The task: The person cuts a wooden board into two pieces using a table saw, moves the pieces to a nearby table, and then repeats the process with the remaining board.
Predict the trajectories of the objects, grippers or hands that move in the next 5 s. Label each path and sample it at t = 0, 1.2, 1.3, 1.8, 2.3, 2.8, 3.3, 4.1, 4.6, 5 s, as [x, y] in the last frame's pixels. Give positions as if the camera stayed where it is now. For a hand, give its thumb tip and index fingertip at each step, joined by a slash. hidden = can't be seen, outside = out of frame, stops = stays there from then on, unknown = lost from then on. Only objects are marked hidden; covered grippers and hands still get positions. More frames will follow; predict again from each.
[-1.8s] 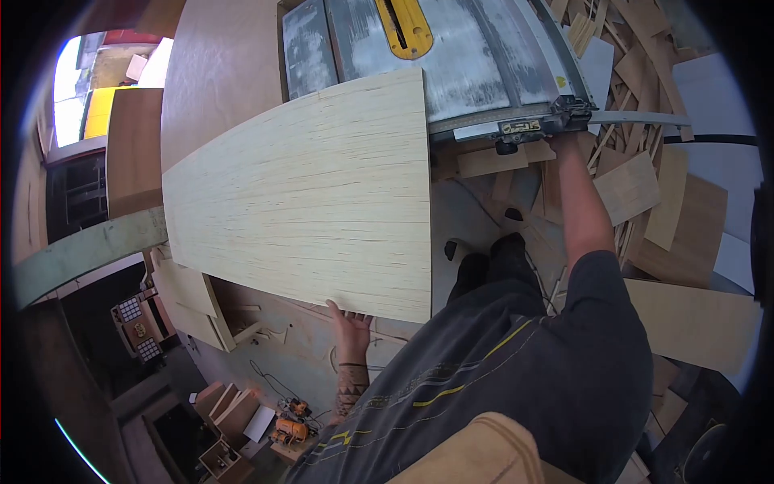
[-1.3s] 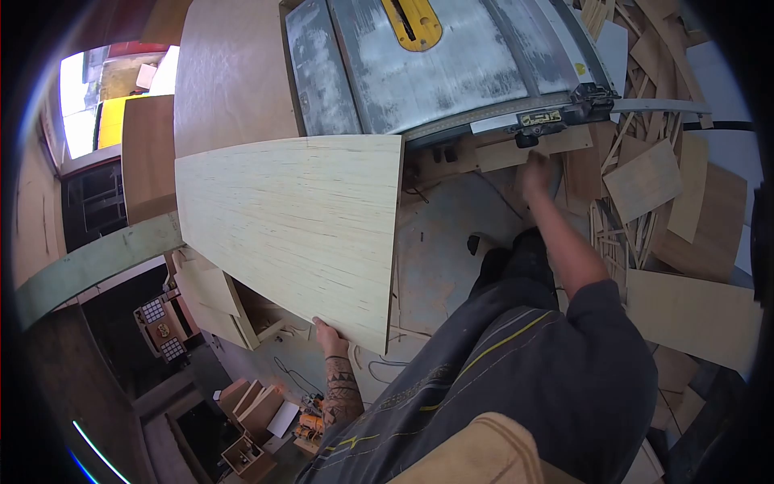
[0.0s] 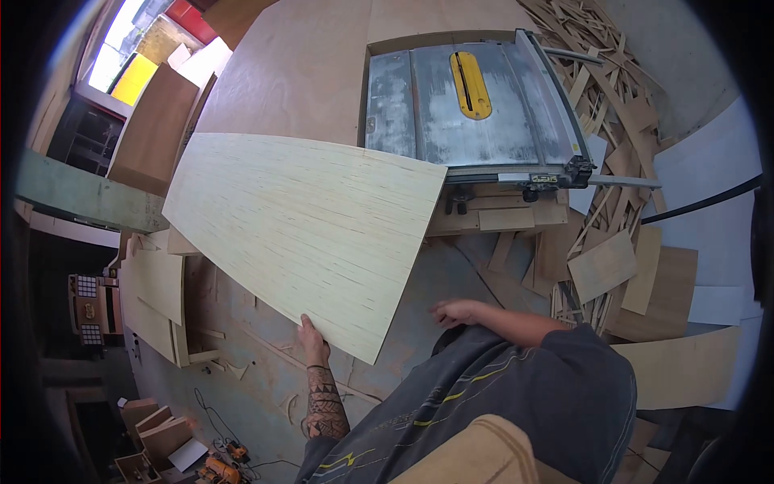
pale plywood board with dark grain streaks: [308, 230] [387, 235] [381, 228] [379, 225] [391, 215] [413, 206] [404, 212] [373, 221] [385, 212] [384, 210]
left hand: [303, 316]/[311, 313] [257, 311]/[273, 300] [252, 300]/[266, 289] [264, 289]/[276, 280] [264, 282]/[277, 274] [304, 274]/[315, 276] [305, 277]/[311, 287] [301, 283]/[302, 297] [261, 284]/[275, 275] [265, 281]/[280, 273]
right hand: [433, 315]/[429, 312] [574, 301]/[568, 305] [577, 297]/[573, 302] [583, 281]/[583, 291] [583, 279]/[579, 289] [579, 215]/[571, 215] [551, 168]/[549, 166] [598, 231]/[596, 231] [539, 270]/[542, 258] [543, 263]/[543, 252]

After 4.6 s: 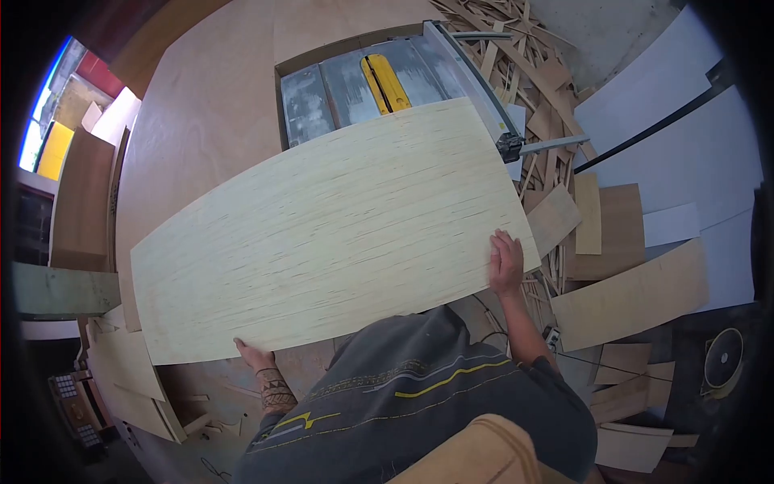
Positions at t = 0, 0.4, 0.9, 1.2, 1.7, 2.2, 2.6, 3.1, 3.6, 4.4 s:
pale plywood board with dark grain streaks: [333, 236] [330, 234] [330, 224] [331, 220] [328, 214] [329, 208] [331, 203] [325, 202] [311, 208] [310, 173]
left hand: [231, 340]/[241, 326] [234, 336]/[245, 322] [235, 327]/[245, 315] [232, 328]/[243, 315] [233, 320]/[243, 307] [237, 312]/[244, 302] [235, 308]/[243, 297] [245, 302]/[240, 301] [288, 316]/[268, 292] [275, 278]/[262, 257]
right hand: [496, 250]/[495, 238] [497, 242]/[495, 232] [495, 235]/[491, 225] [495, 233]/[491, 223] [493, 226]/[489, 217] [490, 220]/[487, 211] [488, 215]/[485, 206] [486, 210]/[483, 201] [485, 209]/[482, 201] [470, 174]/[468, 166]

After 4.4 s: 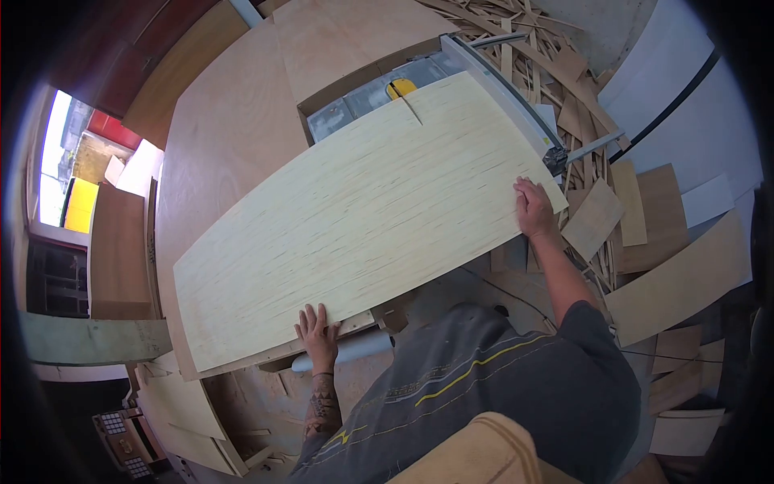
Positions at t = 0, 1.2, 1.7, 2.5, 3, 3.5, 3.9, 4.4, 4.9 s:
pale plywood board with dark grain streaks: [360, 218] [352, 172] [340, 159] [332, 138] [303, 148] [294, 148] [288, 150] [259, 166] [259, 166]
small pale plywood offcut: hidden hidden hidden hidden [426, 76] [417, 68] [420, 72] [417, 47] [542, 69]
right hand: [523, 195]/[519, 187] [489, 142]/[485, 132] [476, 126]/[471, 117] [452, 100]/[450, 93] [443, 90]/[441, 85] [445, 87]/[445, 81] [464, 98]/[468, 105] [440, 45]/[441, 48] [586, 101]/[581, 94]

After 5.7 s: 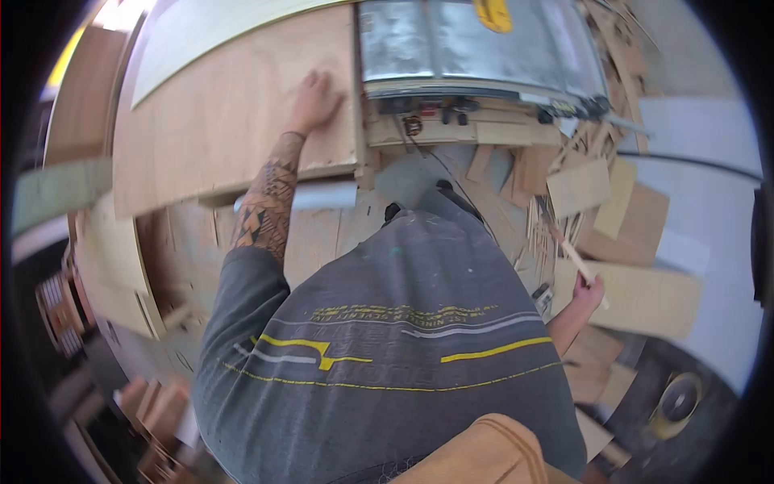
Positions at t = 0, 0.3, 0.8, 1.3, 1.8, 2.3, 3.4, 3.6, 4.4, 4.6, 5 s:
pale plywood board with dark grain streaks: [212, 24] [212, 24] [212, 24] [212, 24] [212, 24] [212, 24] [203, 10] [162, 65] [177, 168] [151, 201] [127, 231]
small pale plywood offcut: [574, 259] [509, 214] [434, 214] [356, 235] [261, 201] stops
left hand: [339, 92]/[325, 73] [356, 170]/[345, 155] [407, 248]/[417, 251] [332, 265]/[333, 262] [317, 247]/[323, 251] [327, 239]/[326, 238] [322, 267]/[325, 267] [289, 259]/[292, 254] [208, 231]/[218, 229] [204, 237]/[214, 235] [182, 267]/[191, 260]
right hand: [600, 273]/[594, 270] [541, 235]/[542, 231] [451, 209]/[451, 209] [393, 235]/[405, 229] [386, 190]/[393, 189] [405, 8]/[405, 12] outside [328, 42]/[313, 51] [263, 275]/[270, 269] [303, 249]/[325, 248] [234, 277]/[262, 284]

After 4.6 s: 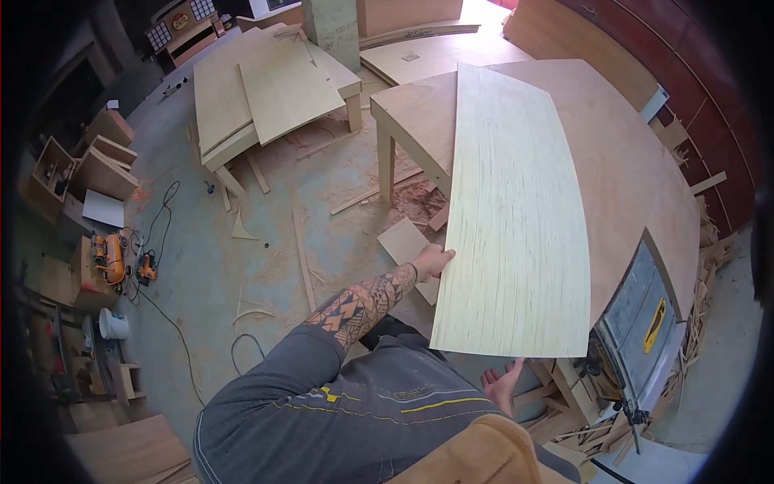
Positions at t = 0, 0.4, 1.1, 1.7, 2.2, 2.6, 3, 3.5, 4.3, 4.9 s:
pale plywood board with dark grain streaks: [514, 200] [482, 187] [425, 154] [335, 108] [291, 122] [264, 103] [255, 103] [229, 113] [221, 127] [237, 115]
smooth pale plywood board: [288, 87] [288, 87] [288, 87] [288, 87] [288, 87] [288, 87] [288, 87] [293, 95] [291, 92] [292, 63]
left hand: [452, 251]/[448, 257] [410, 231]/[416, 238] [369, 189]/[380, 206] [285, 152]/[296, 156] [240, 142]/[245, 145] [237, 138]/[246, 144] [221, 133]/[228, 137] [187, 145]/[192, 148] [170, 170]/[176, 172] [209, 156]/[216, 157]
right hand: [515, 360]/[502, 368] [458, 312]/[451, 337] [455, 290]/[465, 324] [377, 179]/[389, 201] [331, 131]/[336, 141] [272, 118]/[275, 126] [253, 121]/[258, 128] [252, 119]/[259, 123] [287, 108]/[292, 116] [270, 55]/[276, 61]

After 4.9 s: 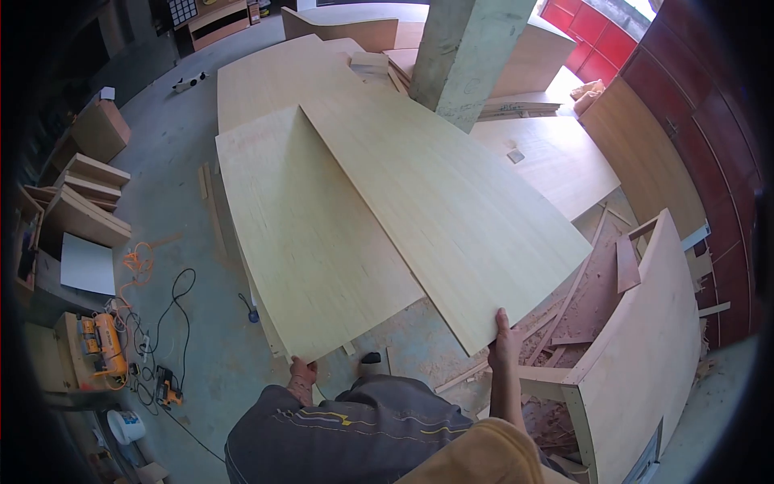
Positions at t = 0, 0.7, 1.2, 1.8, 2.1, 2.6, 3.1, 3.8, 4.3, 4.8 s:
smooth pale plywood board: [441, 206] [479, 278] [523, 368] [522, 374] [503, 367] [534, 392] [553, 433] [571, 462] [582, 468] [582, 469]
left hand: [290, 353]/[302, 352] [384, 263]/[395, 271] [485, 382]/[491, 381] [469, 369]/[475, 369] [481, 370]/[477, 366] [541, 434]/[531, 427] [565, 464]/[555, 460] outside outside outside
right hand: [503, 310]/[500, 312] [570, 426]/[560, 424] outside outside outside outside outside outside outside outside

